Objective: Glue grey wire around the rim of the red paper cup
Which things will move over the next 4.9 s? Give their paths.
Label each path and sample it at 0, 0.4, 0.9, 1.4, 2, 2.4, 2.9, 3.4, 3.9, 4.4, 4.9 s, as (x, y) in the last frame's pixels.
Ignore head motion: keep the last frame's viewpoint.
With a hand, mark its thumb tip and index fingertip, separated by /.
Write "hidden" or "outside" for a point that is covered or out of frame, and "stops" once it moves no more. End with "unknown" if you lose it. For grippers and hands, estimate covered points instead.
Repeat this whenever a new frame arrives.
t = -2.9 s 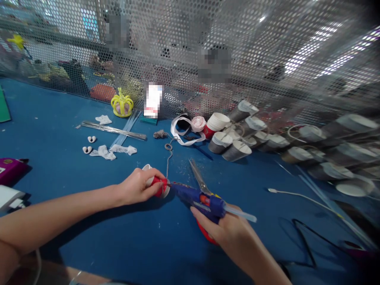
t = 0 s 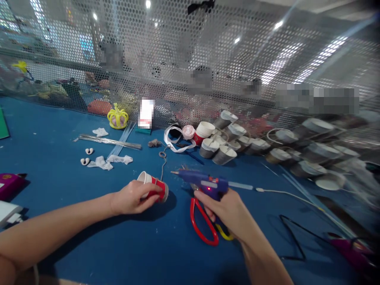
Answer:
red paper cup: (154, 187) (153, 190) (158, 202) (160, 206) (158, 209) (160, 214) (160, 213) (159, 208) (157, 203) (157, 187) (156, 187)
blue hot glue gun: (203, 183) (230, 175) (225, 188) stops
left hand: (155, 197)/(161, 193) (157, 201)/(163, 197) (160, 217)/(167, 212) (160, 209)/(168, 200) (164, 203)/(166, 199) (163, 208)/(167, 206) (161, 212)/(167, 212) (159, 212)/(166, 212) (158, 202)/(164, 200) (161, 198)/(166, 183) (160, 184)/(163, 174)
right hand: (194, 191)/(207, 206) (222, 175)/(224, 184) (177, 174)/(169, 191) (178, 179)/(177, 183) (185, 175)/(182, 182) (179, 177)/(178, 185) (171, 182)/(171, 192) (163, 186)/(168, 196) (159, 188)/(166, 195) (169, 185)/(173, 192) (178, 180)/(175, 178)

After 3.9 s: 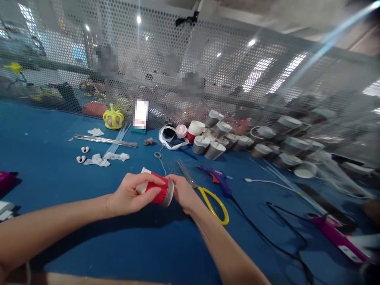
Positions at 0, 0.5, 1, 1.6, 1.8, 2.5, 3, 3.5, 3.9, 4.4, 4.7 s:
red paper cup: (157, 188) (156, 177) (155, 178) (157, 188) (157, 189) (152, 182) stops
blue hot glue gun: (217, 176) (217, 176) (217, 176) (217, 176) (217, 176) (217, 176) (217, 158) (189, 181) (189, 188) (186, 190) (186, 192)
left hand: (158, 188)/(163, 186) (160, 186)/(164, 172) (158, 174)/(160, 166) (158, 184)/(166, 181) (159, 186)/(166, 184) (156, 174)/(157, 177) stops
right hand: (157, 179)/(164, 186) (167, 173)/(170, 181) (175, 169)/(172, 169) (178, 168)/(165, 176) (174, 171)/(157, 177) (224, 169)/(226, 174) (211, 169)/(213, 168) (181, 190)/(188, 201) (181, 194)/(187, 202) (180, 194)/(184, 201) (181, 197)/(182, 201)

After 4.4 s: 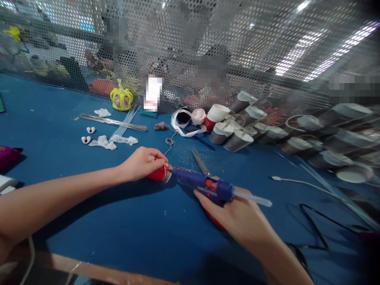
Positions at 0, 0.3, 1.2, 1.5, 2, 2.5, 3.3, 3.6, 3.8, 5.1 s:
left hand: (165, 161)/(167, 165) (165, 161)/(167, 165) (165, 166)/(169, 167) (166, 168)/(169, 167) (165, 171)/(169, 166) (164, 171)/(169, 166) (166, 165)/(167, 163) (164, 171)/(169, 167) stops
right hand: (196, 188)/(200, 196) (198, 191)/(198, 196) (201, 187)/(201, 194) (203, 186)/(204, 193) (203, 184)/(204, 194) (202, 186)/(208, 200) (202, 188)/(203, 197) (200, 184)/(210, 200) (198, 182)/(210, 199) (196, 184)/(211, 205)

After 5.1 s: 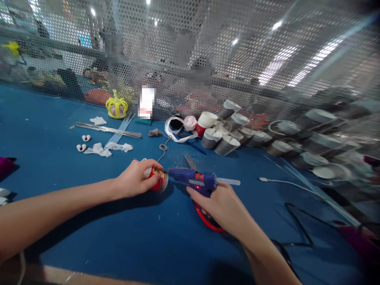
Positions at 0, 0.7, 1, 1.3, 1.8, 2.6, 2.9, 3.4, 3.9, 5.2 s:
red paper cup: (156, 178) (160, 175) (161, 180) (163, 185) (165, 192) (165, 203) (166, 202) (167, 200) (164, 190) (156, 177)
blue hot glue gun: (194, 180) (237, 160) (229, 166) (228, 169) (227, 174) stops
grey wire: (163, 148) (163, 148) (163, 148) (163, 148) (164, 158) (164, 159) (165, 159) (165, 158) (165, 158) (161, 150)
left hand: (158, 175)/(162, 170) (158, 181)/(167, 173) (161, 191)/(171, 185) (161, 197)/(174, 193) (164, 202)/(177, 197) (168, 201)/(175, 193) (165, 205)/(174, 201) (165, 206)/(176, 208) (164, 190)/(172, 186) (164, 161)/(162, 159)
right hand: (187, 187)/(202, 206) (225, 161)/(227, 170) (220, 164)/(229, 176) (212, 161)/(212, 171) (178, 167)/(176, 170) (187, 160)/(185, 170) (182, 164)/(180, 175) (172, 170)/(173, 181) (164, 176)/(169, 181) (159, 179)/(160, 180)

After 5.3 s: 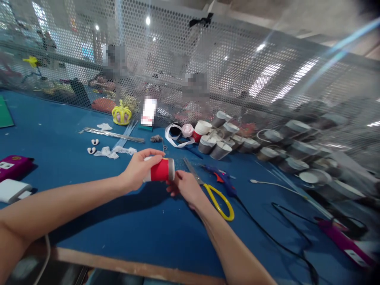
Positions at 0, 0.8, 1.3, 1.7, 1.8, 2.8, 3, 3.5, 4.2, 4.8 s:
red paper cup: (160, 169) (159, 171) (160, 171) (165, 172) (165, 172) (166, 178) (166, 178) (163, 180) (163, 179) (161, 175)
blue hot glue gun: (220, 175) (220, 175) (220, 175) (220, 175) (220, 175) (220, 175) (220, 175) (220, 175) (220, 175) (210, 167)
grey wire: (164, 151) (164, 152) (164, 152) (164, 157) (164, 157) stops
left hand: (163, 155)/(163, 156) (162, 159)/(163, 159) (163, 161)/(165, 161) (167, 176)/(173, 168) (167, 177)/(174, 167) (167, 177)/(175, 171) (166, 176)/(173, 173) (167, 173)/(169, 174) (164, 175)/(167, 171) (163, 171)/(164, 170)
right hand: (169, 171)/(171, 178) (168, 175)/(169, 177) (169, 176)/(171, 178) (177, 166)/(177, 173) (177, 167)/(178, 174) (180, 169)/(167, 167) (179, 170)/(166, 167) (183, 165)/(174, 164) (220, 181)/(226, 182) (199, 175)/(200, 177)

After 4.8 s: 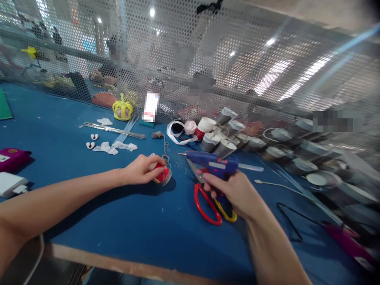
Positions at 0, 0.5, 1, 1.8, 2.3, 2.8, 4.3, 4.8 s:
blue hot glue gun: (214, 165) (198, 181) (195, 184) stops
right hand: (202, 174)/(203, 176) (190, 187)/(193, 197) (192, 189)/(188, 192) (194, 188)/(190, 188) (192, 186)/(194, 190) (193, 186)/(196, 197) (191, 189)/(193, 195) (192, 187)/(192, 194)

